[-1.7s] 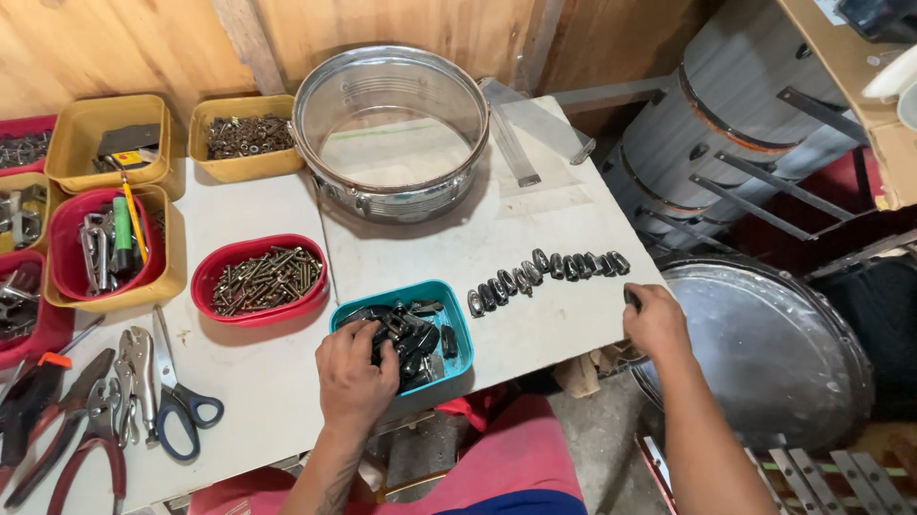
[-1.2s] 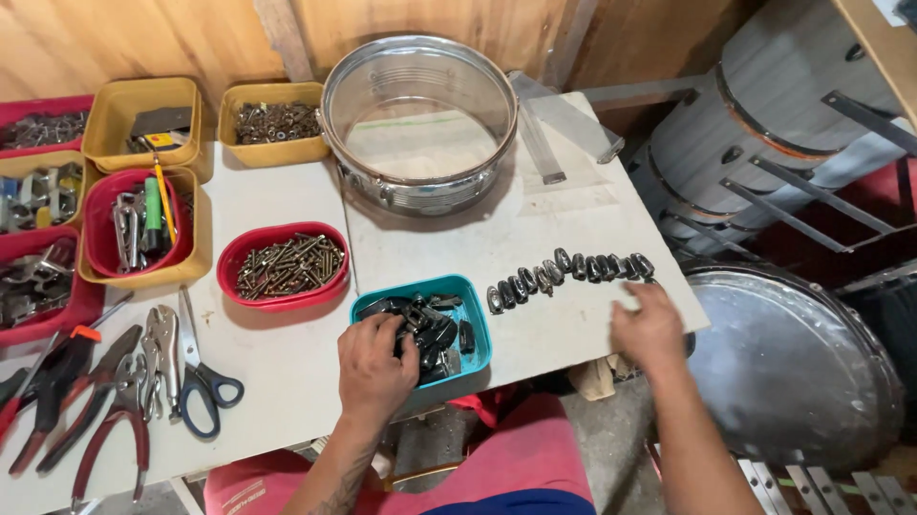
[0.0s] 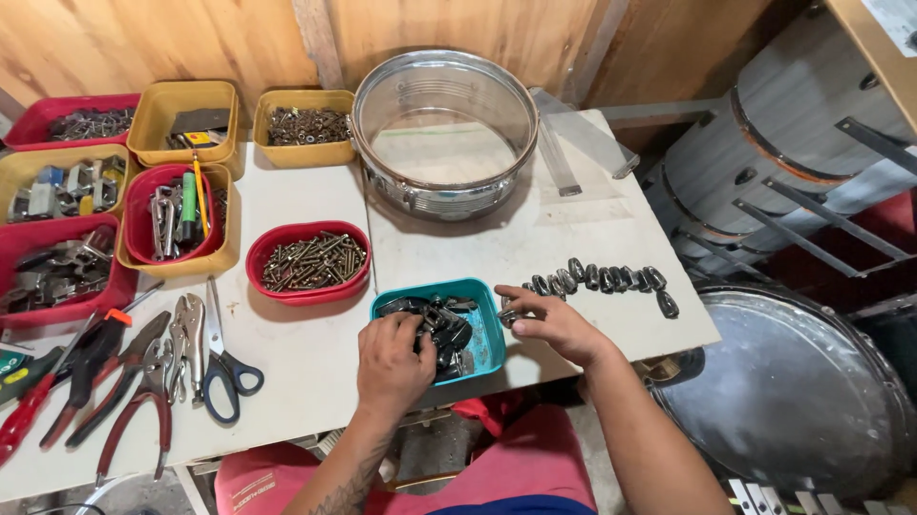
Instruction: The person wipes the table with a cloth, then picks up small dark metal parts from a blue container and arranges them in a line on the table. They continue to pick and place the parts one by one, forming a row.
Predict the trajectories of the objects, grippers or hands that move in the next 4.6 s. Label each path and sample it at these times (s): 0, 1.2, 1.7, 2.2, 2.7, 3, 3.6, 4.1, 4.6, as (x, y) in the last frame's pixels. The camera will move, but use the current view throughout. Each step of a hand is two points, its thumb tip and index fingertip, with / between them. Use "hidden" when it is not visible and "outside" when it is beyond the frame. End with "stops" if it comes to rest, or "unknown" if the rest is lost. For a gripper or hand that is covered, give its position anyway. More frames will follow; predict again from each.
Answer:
dark metal drum lug: (514, 313) (634, 323) (640, 327) (652, 312) stops
right hand: (511, 333)/(502, 321) (625, 328)/(637, 347) (656, 336)/(650, 350) (649, 323)/(660, 327) (608, 296)/(606, 278) (588, 293)/(573, 273) (495, 340)/(492, 328) (459, 355)/(465, 337) (474, 329)/(473, 314)

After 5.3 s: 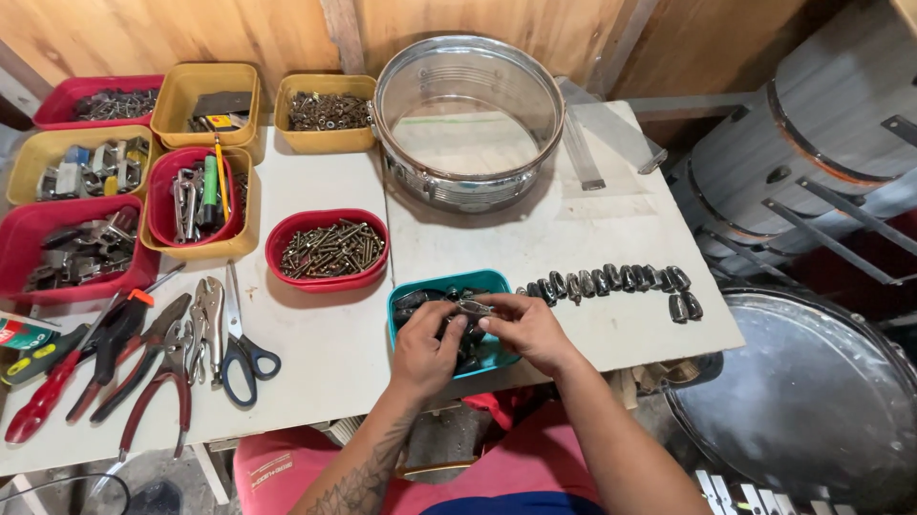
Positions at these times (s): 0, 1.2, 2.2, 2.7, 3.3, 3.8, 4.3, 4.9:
dark metal drum lug: (474, 308) (471, 319) (465, 315) (473, 303) (525, 244) (540, 207) (538, 201) (535, 198)
left hand: (460, 318)/(458, 308) (468, 334)/(463, 304) (465, 324)/(457, 309) (471, 320)/(464, 308) (458, 334)/(461, 315) stops
right hand: (481, 324)/(476, 300) (483, 309)/(475, 332) (472, 333)/(470, 318) (476, 326)/(478, 303) (529, 253)/(530, 237) (532, 204)/(538, 200) (530, 201)/(538, 197) (522, 197)/(532, 196)

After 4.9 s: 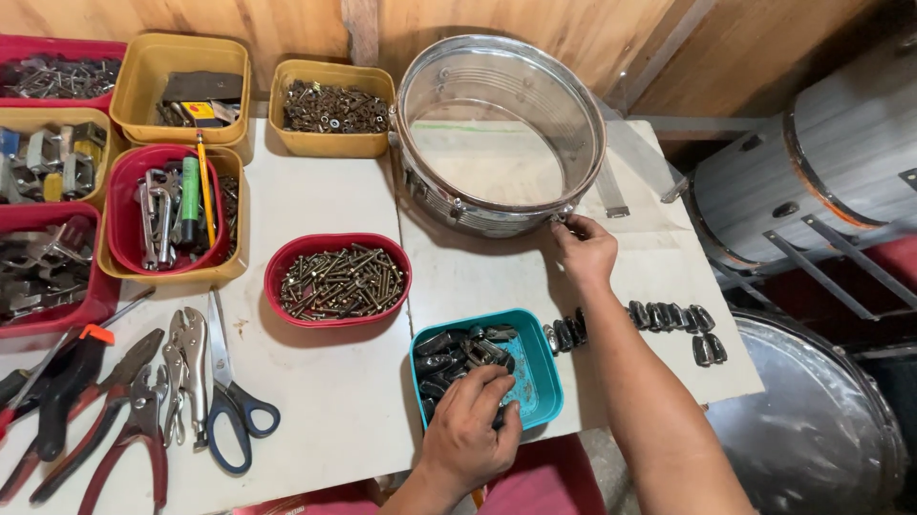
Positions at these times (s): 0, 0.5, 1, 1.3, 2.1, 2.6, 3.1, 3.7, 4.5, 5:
dark metal drum lug: (567, 225) (570, 222) (567, 222) (567, 221) (568, 220) (568, 220) (569, 220) (582, 268) (615, 358) (585, 344)
right hand: (555, 223)/(563, 221) (559, 222)/(565, 219) (556, 223)/(562, 220) (556, 221)/(561, 220) (557, 223)/(562, 219) (557, 222)/(563, 219) (557, 221)/(562, 218) (593, 272)/(586, 263) (632, 357)/(605, 339) (599, 338)/(584, 316)

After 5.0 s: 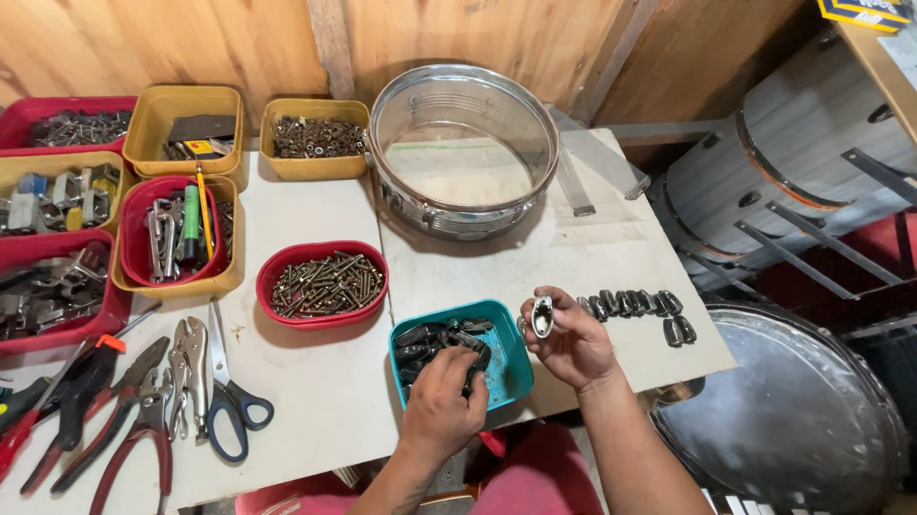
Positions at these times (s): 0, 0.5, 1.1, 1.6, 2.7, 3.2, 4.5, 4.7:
dark metal drum lug: (542, 318) (540, 232) (534, 221) (533, 220) (532, 222) (539, 219) stops
left hand: (478, 375)/(475, 353) (476, 371)/(473, 349) (472, 373)/(470, 354) (473, 373)/(470, 354) (477, 373)/(474, 353) (490, 301)/(482, 276) (463, 221)/(470, 205) (463, 223)/(471, 205)
right hand: (554, 311)/(539, 293) (539, 234)/(543, 226) (523, 222)/(530, 217) (521, 223)/(526, 217) (520, 225)/(525, 218) (526, 225)/(535, 217) (523, 225)/(548, 204) (522, 224)/(547, 203)

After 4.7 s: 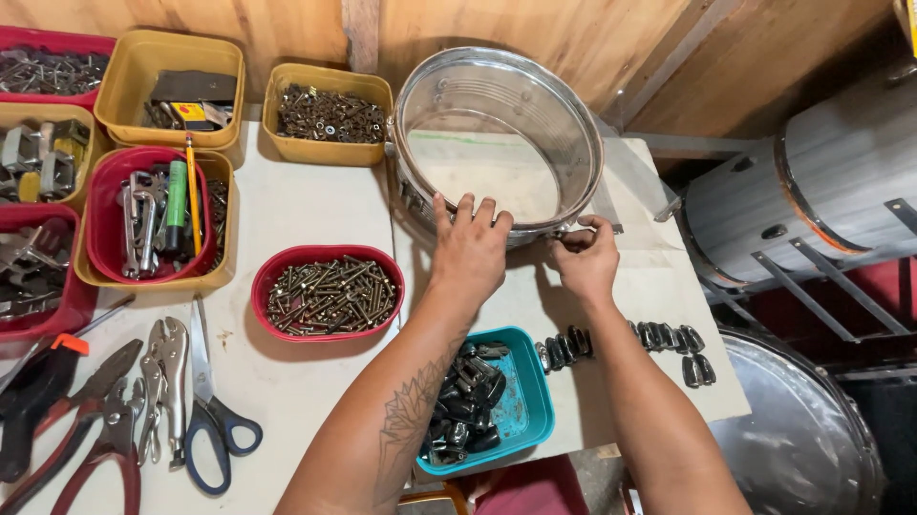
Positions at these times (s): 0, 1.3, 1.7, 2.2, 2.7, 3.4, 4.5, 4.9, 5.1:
dark metal drum lug: (575, 236) (572, 234) (571, 234) (537, 281) (543, 302) stops
dark metal drum lug: hidden hidden hidden hidden hidden (647, 403) (691, 382) stops
left hand: (493, 242)/(503, 223) (495, 247)/(502, 220) (496, 246)/(503, 221) (494, 244)/(503, 221) (477, 332)/(479, 306) (476, 391)/(479, 374) stops
right hand: (551, 244)/(580, 224) (552, 241)/(578, 225) (554, 241)/(578, 225) (538, 296)/(546, 263) (500, 374)/(497, 355) (619, 399)/(628, 382) (617, 378)/(628, 362) (506, 391)/(495, 387) (500, 388)/(489, 379)

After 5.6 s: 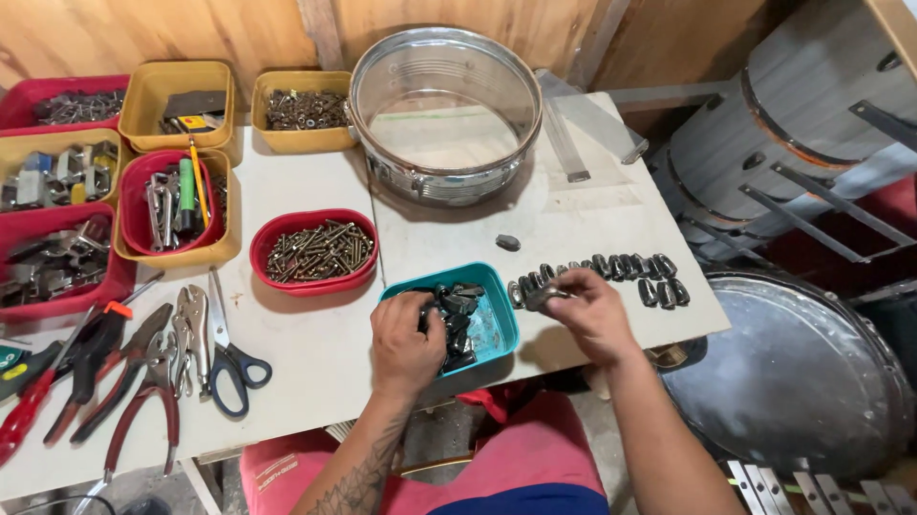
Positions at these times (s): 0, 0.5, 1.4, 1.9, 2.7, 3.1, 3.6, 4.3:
dark metal drum lug: (543, 298) (618, 310) (627, 299) stops
left hand: (433, 311)/(432, 300) (433, 311)/(433, 300) (435, 310)/(433, 299) (447, 317)/(441, 291) (442, 312)/(432, 285) stops
right hand: (546, 307)/(555, 282) (608, 314)/(632, 311) (461, 312)/(470, 299) (463, 314)/(462, 297) (469, 314)/(474, 292) (468, 308)/(471, 290) (472, 306)/(463, 292) (462, 314)/(461, 284)

